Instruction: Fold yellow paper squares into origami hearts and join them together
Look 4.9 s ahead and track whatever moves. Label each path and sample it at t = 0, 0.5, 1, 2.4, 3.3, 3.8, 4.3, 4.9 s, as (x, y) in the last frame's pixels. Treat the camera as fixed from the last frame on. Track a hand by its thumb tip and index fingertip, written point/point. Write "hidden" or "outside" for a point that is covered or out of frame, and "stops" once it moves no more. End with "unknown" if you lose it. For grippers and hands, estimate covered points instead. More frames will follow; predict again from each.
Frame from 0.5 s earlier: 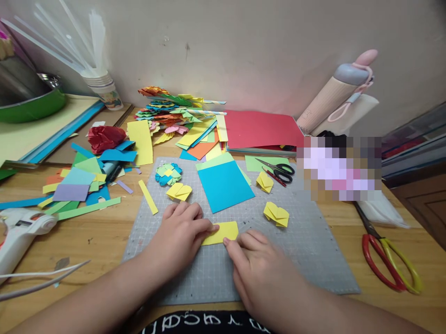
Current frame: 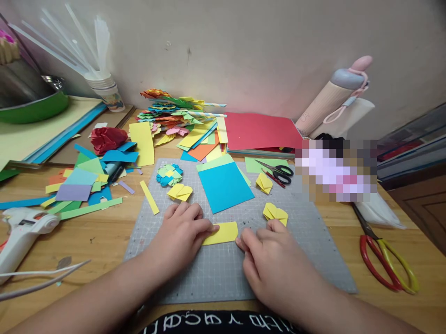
yellow paper folded into a winged heart: (220, 233) (216, 233) (218, 252) (218, 234) (219, 237) (222, 242) stops
left hand: (214, 229)/(210, 234) (216, 243)/(219, 234) (221, 243)/(211, 250) (214, 217)/(210, 227) (218, 224)/(207, 236) (219, 228)/(210, 241) stops
right hand: (248, 247)/(245, 252) (225, 242)/(226, 241) (224, 249)/(230, 256) (218, 224)/(220, 229) (220, 224)/(225, 232) (223, 226)/(232, 238) (222, 229)/(227, 237) (219, 233)/(230, 242)

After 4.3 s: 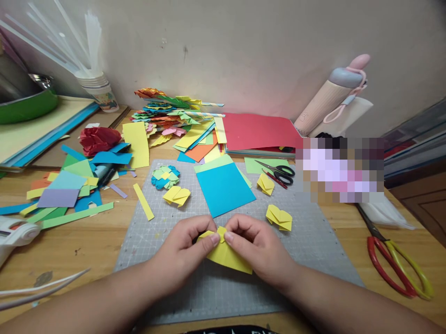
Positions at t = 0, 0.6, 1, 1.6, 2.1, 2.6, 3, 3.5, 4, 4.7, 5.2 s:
yellow paper folded into a winged heart: (225, 252) (225, 253) (221, 232) (224, 237) (224, 242) (223, 238) (222, 244) (222, 245) (222, 244) (221, 247) (222, 256)
left hand: (221, 235)/(206, 251) (222, 235)/(208, 250) (211, 221)/(204, 236) (222, 233)/(221, 233) (225, 233)/(223, 235) (223, 228)/(221, 231) (226, 234)/(219, 241) (225, 234)/(216, 242) (225, 231)/(215, 243) (225, 228)/(218, 241) (228, 241)/(215, 251)
right hand: (223, 236)/(229, 245) (221, 240)/(233, 250) (230, 219)/(231, 233) (229, 225)/(229, 231) (230, 227)/(231, 239) (229, 227)/(230, 241) (229, 235)/(238, 252) (229, 236)/(238, 253) (229, 236)/(238, 253) (230, 232)/(241, 245) (229, 238)/(243, 251)

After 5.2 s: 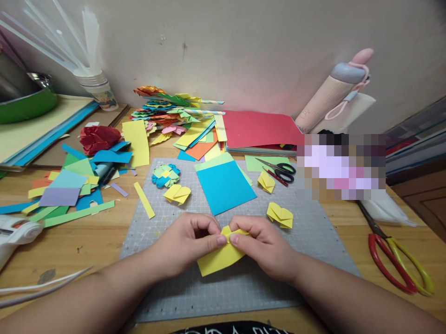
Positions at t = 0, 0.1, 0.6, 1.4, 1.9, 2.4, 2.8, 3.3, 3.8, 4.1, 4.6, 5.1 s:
yellow paper folded into a winged heart: (223, 253) (223, 254) (223, 248) (228, 248) (236, 233) (243, 229) (242, 233) (243, 233) (242, 234) (240, 237) (238, 237) (238, 231)
left hand: (229, 239)/(215, 249) (229, 238)/(216, 249) (225, 232)/(214, 244) (223, 229)/(212, 239) (225, 227)/(216, 236) (227, 230)/(225, 232) (228, 230)/(224, 236) (229, 234)/(221, 240) (227, 231)/(220, 241) (228, 234)/(214, 245) (229, 240)/(218, 253) (226, 231)/(218, 250)
right hand: (230, 235)/(243, 249) (229, 236)/(243, 250) (228, 229)/(234, 237) (223, 234)/(223, 239) (227, 221)/(227, 227) (229, 220)/(225, 226) (228, 225)/(224, 234) (227, 228)/(224, 238) (228, 227)/(226, 234) (226, 232)/(227, 234) (226, 234)/(225, 239) (224, 234)/(228, 248)

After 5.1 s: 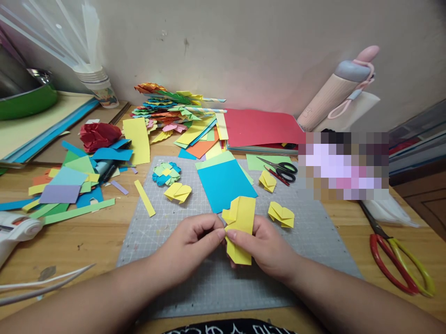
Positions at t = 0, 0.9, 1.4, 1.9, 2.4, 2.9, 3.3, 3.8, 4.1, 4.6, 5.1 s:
left hand: (228, 230)/(219, 248) (220, 246)/(210, 254) (226, 231)/(222, 247) (230, 236)/(225, 251) (229, 232)/(222, 249) (227, 230)/(221, 242) (227, 232)/(219, 238) (225, 235)/(215, 240) (225, 238)/(215, 241) (227, 241)/(214, 242) (225, 231)/(217, 247)
right hand: (225, 233)/(229, 247) (226, 245)/(235, 259) (229, 234)/(229, 249) (229, 238)/(226, 248) (228, 235)/(226, 249) (227, 234)/(233, 256) (225, 233)/(229, 245) (229, 238)/(227, 252) (228, 239)/(225, 250) (223, 240)/(224, 253) (226, 242)/(226, 252)

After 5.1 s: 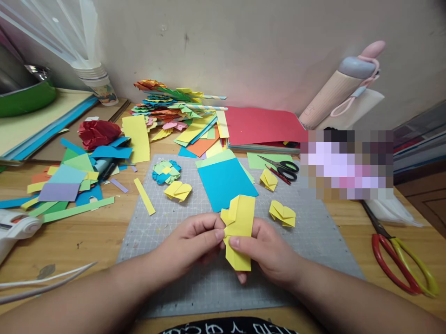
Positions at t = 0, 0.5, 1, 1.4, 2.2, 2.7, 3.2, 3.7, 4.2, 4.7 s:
yellow paper folded into a winged heart: (238, 233) (238, 236) (239, 233) (240, 249) (243, 252) (244, 255) (242, 262) (244, 255) (241, 249) (240, 249)
left hand: (226, 230)/(218, 247) (228, 234)/(218, 251) (233, 236)/(222, 252) (230, 234)/(222, 242) (228, 236)/(218, 241) (229, 240)/(219, 244) (231, 252)/(215, 251) (229, 237)/(219, 250) (226, 238)/(215, 246) (224, 240)/(217, 249)
right hand: (227, 241)/(227, 251) (225, 247)/(223, 255) (227, 237)/(230, 258) (229, 233)/(230, 242) (226, 241)/(225, 244) (228, 241)/(228, 248) (225, 252)/(226, 255) (230, 240)/(229, 247) (225, 237)/(231, 242) (226, 237)/(232, 248)

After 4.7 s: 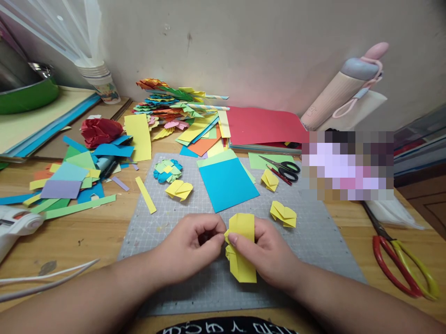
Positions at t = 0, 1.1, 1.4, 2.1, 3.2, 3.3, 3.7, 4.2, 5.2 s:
yellow paper folded into a winged heart: (241, 249) (240, 256) (240, 256) (240, 255) (246, 253) (248, 253) (233, 216) (227, 225) (226, 222)
left hand: (225, 239)/(218, 248) (230, 233)/(220, 247) (231, 234)/(217, 248) (230, 233)/(218, 249) (223, 226)/(224, 225) (226, 235)/(229, 231) (219, 211)/(215, 216) (220, 214)/(220, 217) (223, 215)/(214, 217)
right hand: (227, 236)/(233, 247) (231, 236)/(228, 250) (230, 239)/(231, 255) (230, 235)/(232, 253) (230, 231)/(232, 246) (232, 229)/(235, 255) (265, 198)/(250, 199) (229, 224)/(230, 228) (230, 219)/(228, 214)

